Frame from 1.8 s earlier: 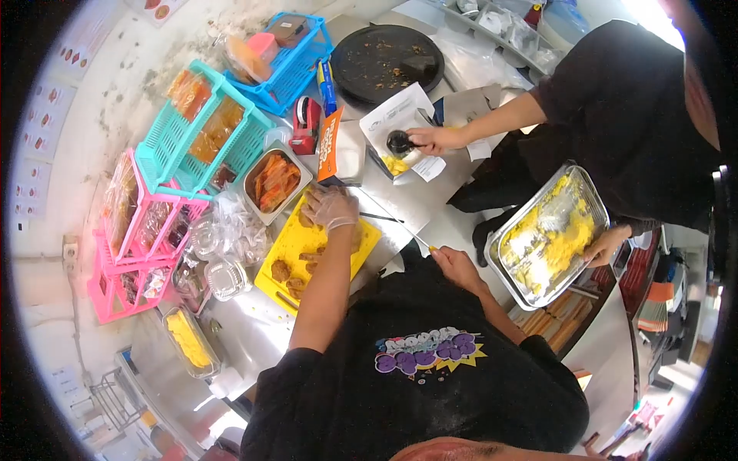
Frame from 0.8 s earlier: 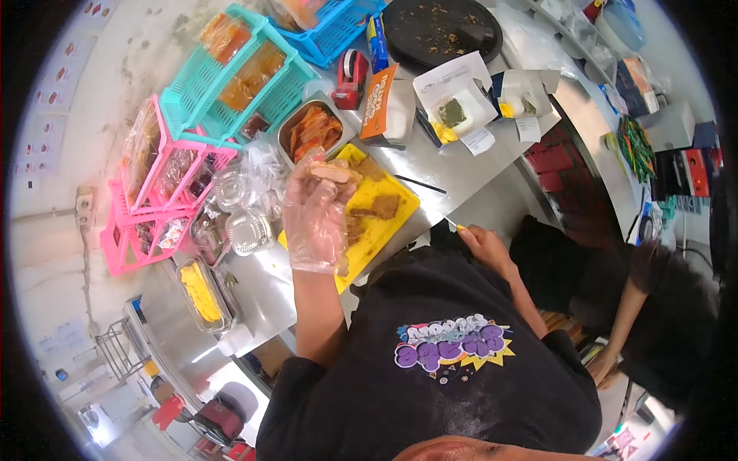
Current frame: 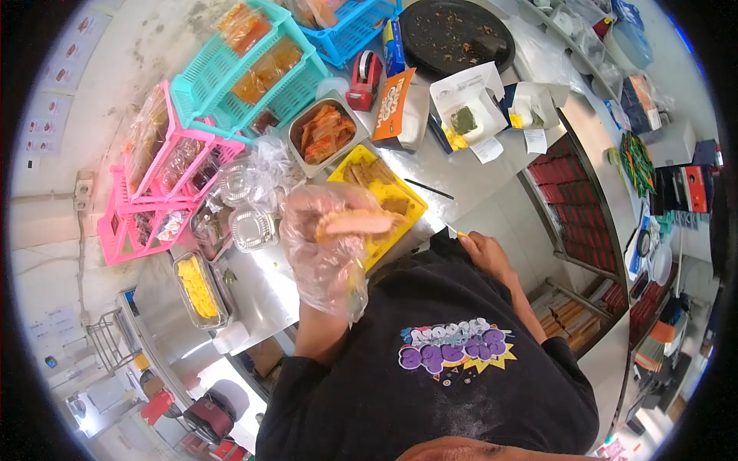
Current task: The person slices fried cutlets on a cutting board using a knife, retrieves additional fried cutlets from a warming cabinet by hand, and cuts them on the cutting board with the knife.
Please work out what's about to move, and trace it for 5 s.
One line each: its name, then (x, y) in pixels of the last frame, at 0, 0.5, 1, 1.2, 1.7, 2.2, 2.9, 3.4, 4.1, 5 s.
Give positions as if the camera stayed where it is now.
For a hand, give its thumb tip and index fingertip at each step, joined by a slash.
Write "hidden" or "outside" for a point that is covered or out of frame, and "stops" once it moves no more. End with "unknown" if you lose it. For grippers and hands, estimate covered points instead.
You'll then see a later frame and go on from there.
yellow-handled knife: (445, 224) (453, 219) (451, 208) (449, 205) (452, 197) (440, 192) (442, 187) (419, 194) (396, 186) (390, 182)
bunch of fried cutlet slices: (369, 173) (369, 173) (369, 173) (360, 166) (331, 179) (318, 192) (318, 205) (319, 204) (315, 211) (325, 214)
fried cutlet strip: (357, 224) (341, 198) hidden hidden hidden hidden hidden hidden hidden hidden
left hand: (355, 244)/(330, 206) (347, 191)/(341, 191) (378, 165)/(343, 159) (391, 173)/(355, 156) (347, 176)/(335, 169) (330, 188)/(327, 183) (355, 222)/(340, 209) (334, 208)/(322, 196) (333, 192)/(321, 189) (303, 219)/(307, 197)
right hand: (463, 238)/(468, 247) (473, 238)/(477, 247) (478, 235)/(482, 246) (481, 233)/(484, 244) (486, 228)/(489, 237) (482, 219)/(488, 227) (483, 213)/(489, 223) (462, 213)/(472, 215) (436, 214)/(447, 203) (432, 214)/(439, 199)

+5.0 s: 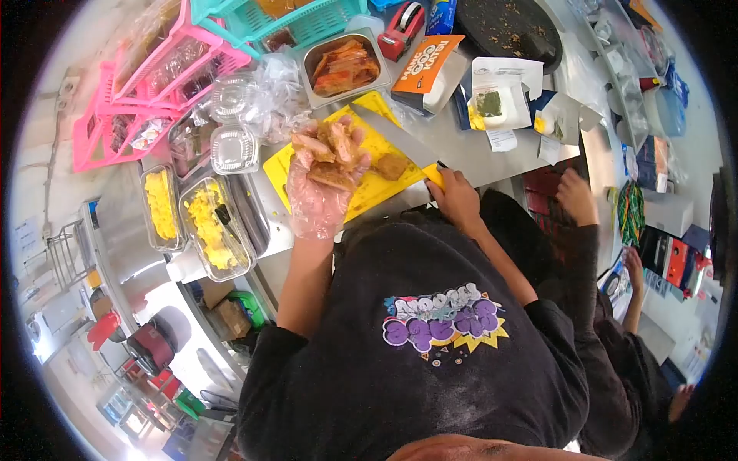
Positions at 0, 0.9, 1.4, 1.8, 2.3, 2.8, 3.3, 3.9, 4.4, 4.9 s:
yellow-handled knife: (398, 138) (403, 143) (406, 143) (400, 139) (399, 142) (402, 138) (408, 143) (420, 154) (413, 148) (403, 140)
bunch of fried cutlet slices: (329, 152) (344, 153) (343, 150) (315, 153) (295, 152) (315, 139) (332, 128) (396, 93) (455, 68) (455, 68)
left hand: (305, 150)/(315, 127) (282, 139)/(338, 114) (275, 139)/(334, 112) (300, 140)/(305, 135) (284, 140)/(288, 137) (337, 121)/(329, 115) (342, 124)/(337, 115) (428, 41)/(431, 39) (412, 41)/(426, 46) (344, 174)/(350, 159)

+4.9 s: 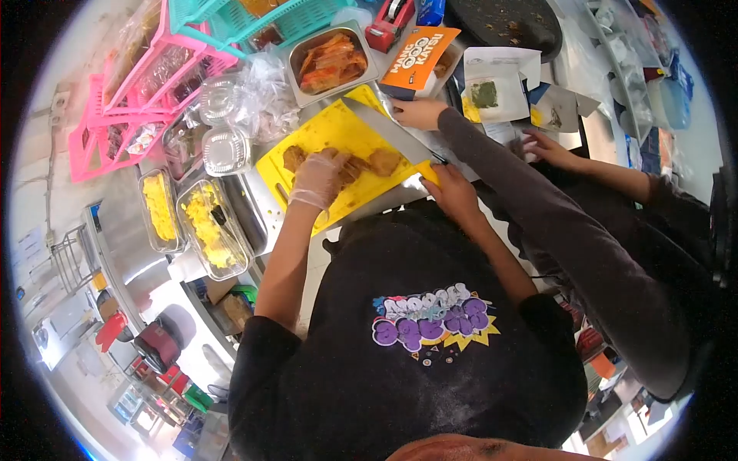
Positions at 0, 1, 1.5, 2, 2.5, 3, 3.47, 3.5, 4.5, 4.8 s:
yellow-handled knife: (394, 135) (401, 139) (402, 138) (399, 136) (401, 139) (402, 159) (399, 152) (398, 151) (406, 153) (408, 154)
cut piece of fried cutlet: (334, 158) (344, 135) (334, 142) (327, 146) (322, 149) (317, 152) (317, 152) (317, 152) hidden hidden
half piece of fried cutlet: hidden hidden hidden (305, 191) (305, 191) (305, 191) (300, 191) (301, 192) (309, 168) (312, 177)
left hand: (335, 171)/(340, 157) (345, 149)/(335, 121) (334, 144)/(329, 130) (357, 164)/(356, 154) (364, 164)/(348, 145) (369, 170)/(357, 145) (303, 199)/(292, 185) (305, 199)/(294, 185) (302, 170)/(300, 158) (321, 190)/(317, 175)
right hand: (426, 183)/(434, 166) (427, 184)/(437, 165) (429, 183)/(438, 167) (429, 182)/(438, 167) (429, 188)/(437, 175) (428, 201)/(434, 193) (427, 196)/(434, 194) (427, 196)/(433, 194) (431, 198)/(435, 196) (431, 200)/(436, 196)

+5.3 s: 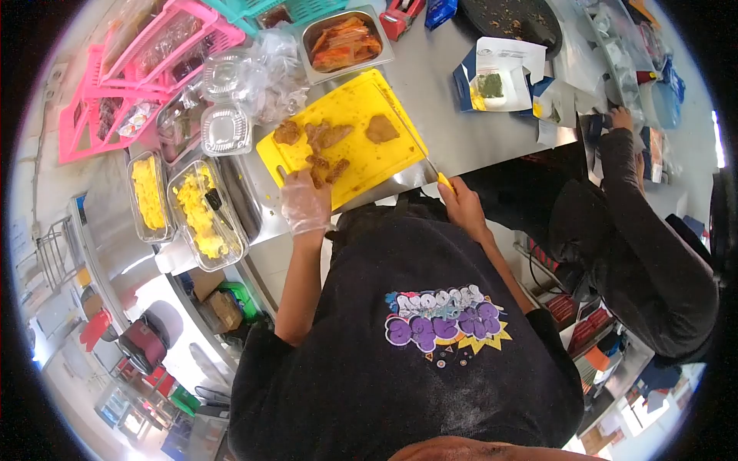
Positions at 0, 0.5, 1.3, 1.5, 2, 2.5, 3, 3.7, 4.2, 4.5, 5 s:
yellow-handled knife: (415, 141) (399, 140) (357, 169) (347, 162) (305, 198) (279, 301) (232, 333) (218, 338) (209, 341) (213, 336) (225, 328)
left hand: (326, 182)/(309, 163) (307, 159)/(292, 158) (296, 136)/(277, 123) (283, 154)/(270, 142) (287, 317)/(282, 319) (298, 409)/(296, 413) (228, 458)/(230, 459) outside outside stops
right hand: (441, 185)/(445, 184) (428, 185)/(435, 181) (403, 212)/(412, 204) (391, 211)/(402, 204) (360, 232)/(365, 229) (320, 306)/(325, 297) (259, 344)/(266, 340) (228, 336)/(231, 329) (231, 352)/(236, 347) (238, 349)/(244, 342) (250, 344)/(257, 336)

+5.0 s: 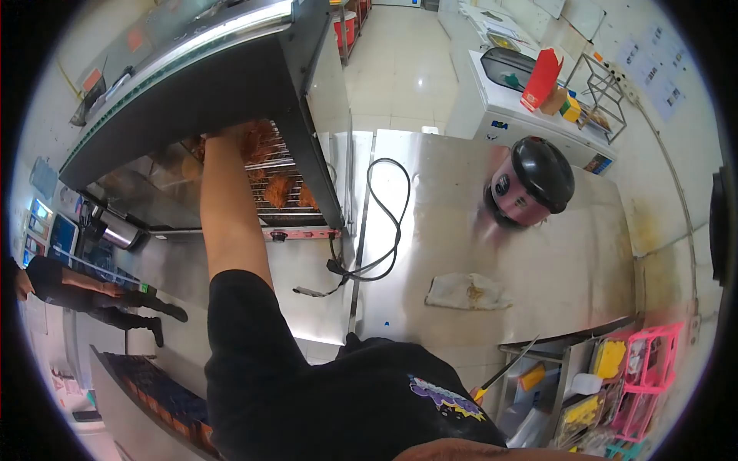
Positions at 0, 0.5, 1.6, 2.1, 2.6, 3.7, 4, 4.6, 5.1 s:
yellow-handled knife: (505, 369) (504, 364) (489, 456) outside outside outside outside outside outside
oval fried cutlet: hidden hidden (537, 361) outside outside outside outside outside outside
left hand: (238, 108)/(225, 90) (241, 110)/(225, 91) (539, 347)/(541, 322) outside outside outside outside outside outside
right hand: (475, 387)/(474, 394) (476, 383)/(475, 389) outside outside outside outside outside outside outside

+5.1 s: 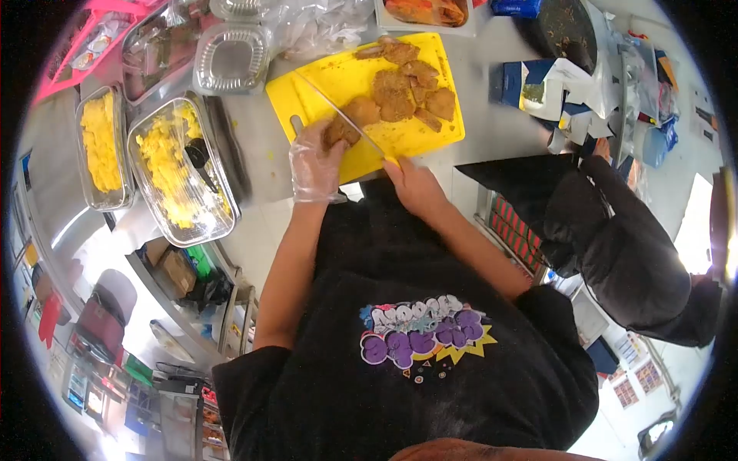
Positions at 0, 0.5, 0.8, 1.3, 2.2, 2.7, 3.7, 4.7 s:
yellow-handled knife: (349, 122) (382, 114) (383, 107) (356, 143) (359, 143) (360, 116) (393, 114) (397, 118)
oval fried cutlet: (351, 120) (363, 109) (363, 109) (363, 109) (363, 109) (363, 109) (363, 109) hidden
left hand: (344, 143)/(327, 121) (338, 161)/(321, 132) (343, 168)/(320, 135) (339, 145)/(325, 128) (336, 143)/(323, 124) (331, 156)/(319, 133) (337, 176)/(309, 147) (377, 119)/(362, 89)
right hand: (387, 162)/(396, 167) (419, 173)/(414, 187) (422, 172)/(418, 190) (402, 190)/(407, 197) (400, 188)/(408, 195) (400, 171)/(399, 188) (422, 183)/(415, 201) (424, 182)/(419, 194)

